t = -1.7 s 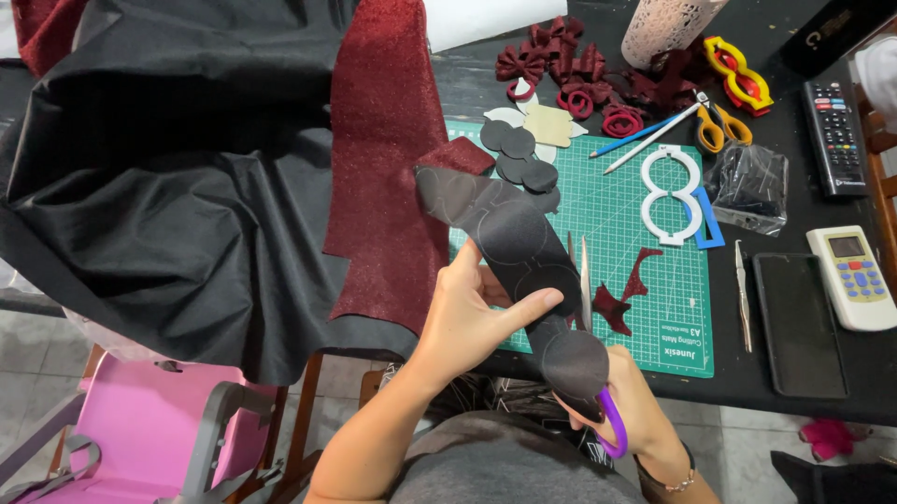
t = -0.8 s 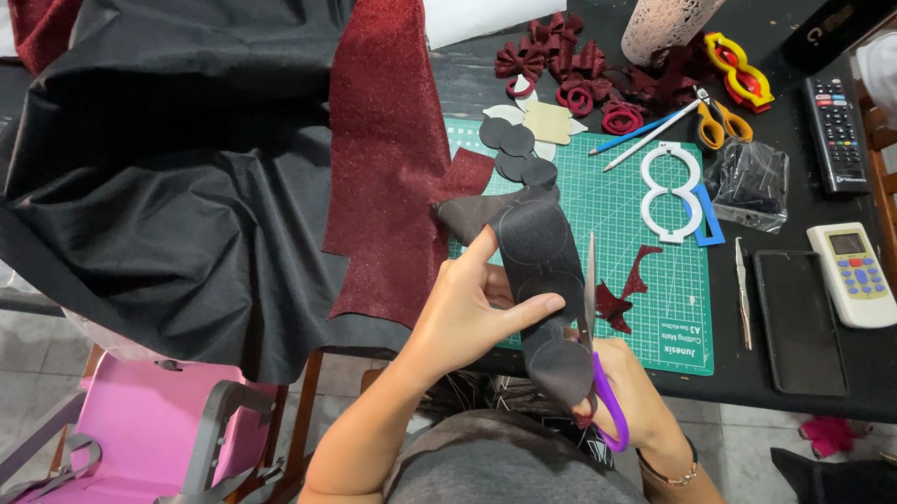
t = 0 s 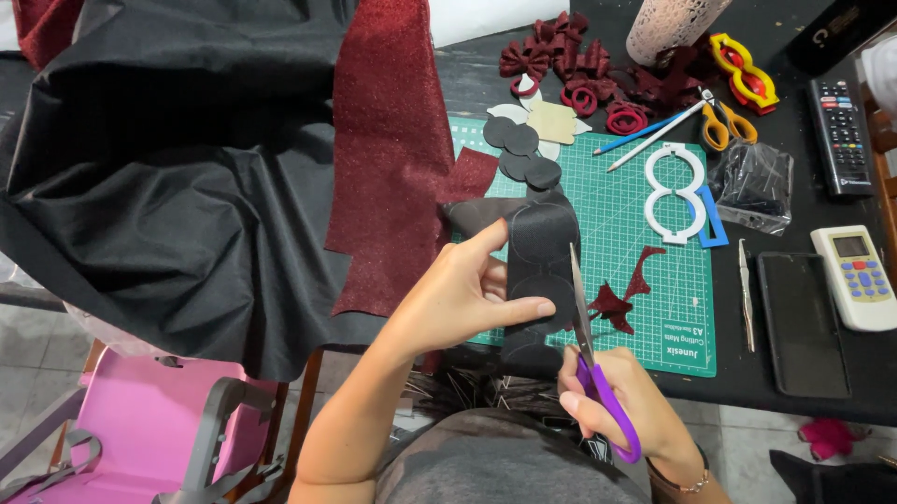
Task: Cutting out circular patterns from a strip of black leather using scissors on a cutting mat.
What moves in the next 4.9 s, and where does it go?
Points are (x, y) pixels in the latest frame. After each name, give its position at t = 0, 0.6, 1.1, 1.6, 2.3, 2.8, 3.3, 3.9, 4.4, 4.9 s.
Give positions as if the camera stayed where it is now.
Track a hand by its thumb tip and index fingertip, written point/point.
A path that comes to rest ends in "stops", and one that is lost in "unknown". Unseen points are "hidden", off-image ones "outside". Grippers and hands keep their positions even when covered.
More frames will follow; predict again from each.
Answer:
black leather strip with red glitter side: (541, 252) (551, 251) (556, 250) (566, 252) (579, 256) (581, 258) (584, 260) (586, 265) (583, 259) (567, 244)
left hand: (551, 307)/(527, 267) (553, 305)/(505, 275) (554, 306)/(506, 269) (549, 310)/(545, 260) (556, 317)/(582, 245) (555, 324)/(575, 249) (556, 331)/(582, 246) (554, 335)/(579, 245) (558, 303)/(571, 243) (565, 299)/(562, 234)
right hand: (560, 398)/(582, 405) (554, 395)/(577, 392) (560, 401)/(584, 400) (568, 401)/(599, 411) (579, 399)/(604, 392) (584, 402)/(612, 400) (592, 404)/(624, 396) (598, 404)/(628, 396) (593, 398)/(622, 396) (541, 385)/(563, 402)

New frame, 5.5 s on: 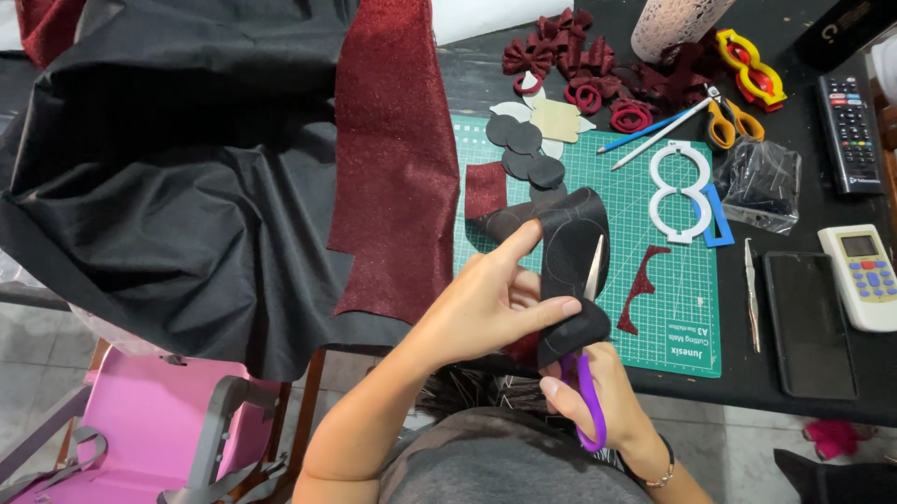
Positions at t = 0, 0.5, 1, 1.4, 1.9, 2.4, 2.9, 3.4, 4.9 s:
purple-handled scissors: (583, 350) (584, 350) (586, 350) (586, 349) (599, 357) (636, 371) (639, 352) (618, 341) (604, 341)
black leather strip with red glitter side: (572, 242) (575, 241) (584, 243) (587, 244) (567, 246) (548, 250) (560, 258) (570, 269) (590, 276)
left hand: (575, 308)/(563, 257) (578, 307)/(563, 255) (570, 297)/(556, 241) (563, 295)/(556, 241) (548, 292)/(579, 226) (523, 289)/(574, 226) (536, 303)/(590, 244) (545, 312)/(605, 257) (554, 322)/(614, 268)
right hand: (545, 380)/(557, 393) (546, 379)/(555, 397) (548, 376)/(562, 388) (549, 375)/(564, 388) (579, 404)/(609, 404) (652, 440)/(671, 427) (644, 411)/(684, 400) (619, 398)/(663, 379) (603, 405)/(628, 383)

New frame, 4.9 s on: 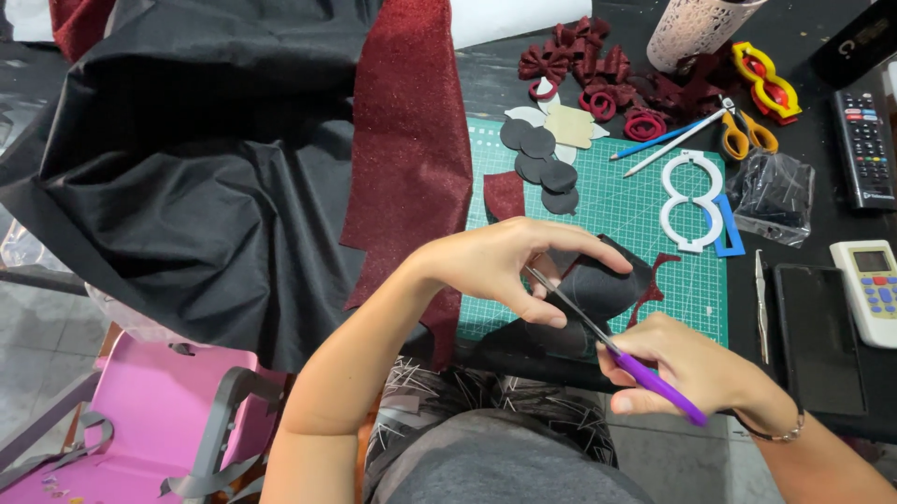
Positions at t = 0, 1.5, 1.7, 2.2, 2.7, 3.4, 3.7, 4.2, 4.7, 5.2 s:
purple-handled scissors: (610, 344) (611, 279) (619, 269) (625, 262) (665, 270) (596, 368) (595, 353) stops
black leather strip with red glitter side: (603, 273) (521, 209) stops
short black leather piece with traced circles: hidden (527, 314) (537, 314) (547, 297) (565, 265) (549, 232) (560, 252) (577, 254) stops
left hand: (562, 322)/(623, 271) (532, 326)/(555, 244) (544, 312)/(553, 242) (573, 275)/(572, 259) (564, 287)/(567, 278) (551, 257)/(543, 262) (559, 273)/(570, 258) (569, 285)/(567, 295) stops
right hand: (607, 407)/(633, 387) (561, 320)/(591, 323) (565, 312)/(592, 314) (571, 308)/(604, 302) (595, 282)/(630, 301) (593, 425)/(593, 406) (585, 410)/(587, 389) (571, 397)/(575, 374) (569, 395)/(581, 381) (572, 395)/(583, 381)

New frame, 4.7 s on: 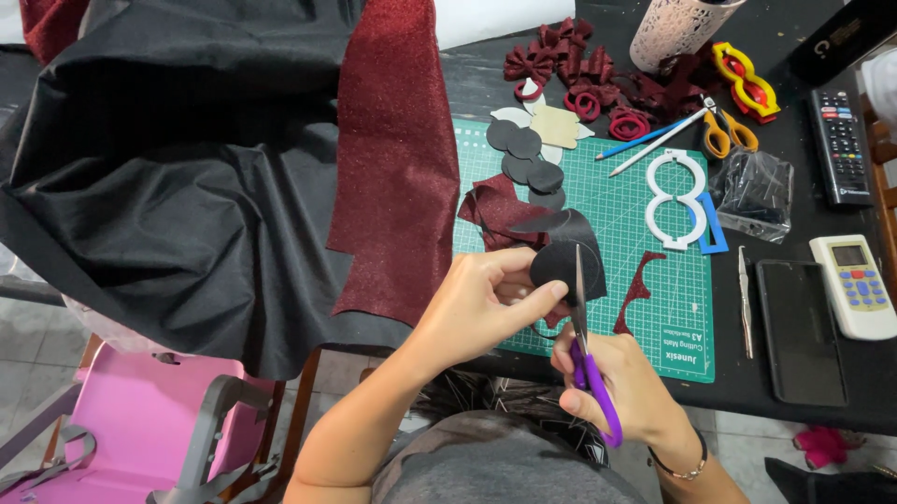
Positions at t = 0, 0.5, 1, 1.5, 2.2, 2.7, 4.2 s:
left hand: (561, 289)/(559, 299) (564, 291)/(560, 301) (575, 286)/(556, 306) (581, 294)/(564, 322) (578, 291)/(559, 322) (571, 286)/(560, 270) (573, 294)/(555, 255)
right hand: (562, 396)/(573, 381) (564, 397)/(575, 382) (570, 389)/(564, 373) (564, 388)/(548, 377) (568, 387)/(566, 374) (565, 390)/(566, 381) (575, 390)/(564, 370)

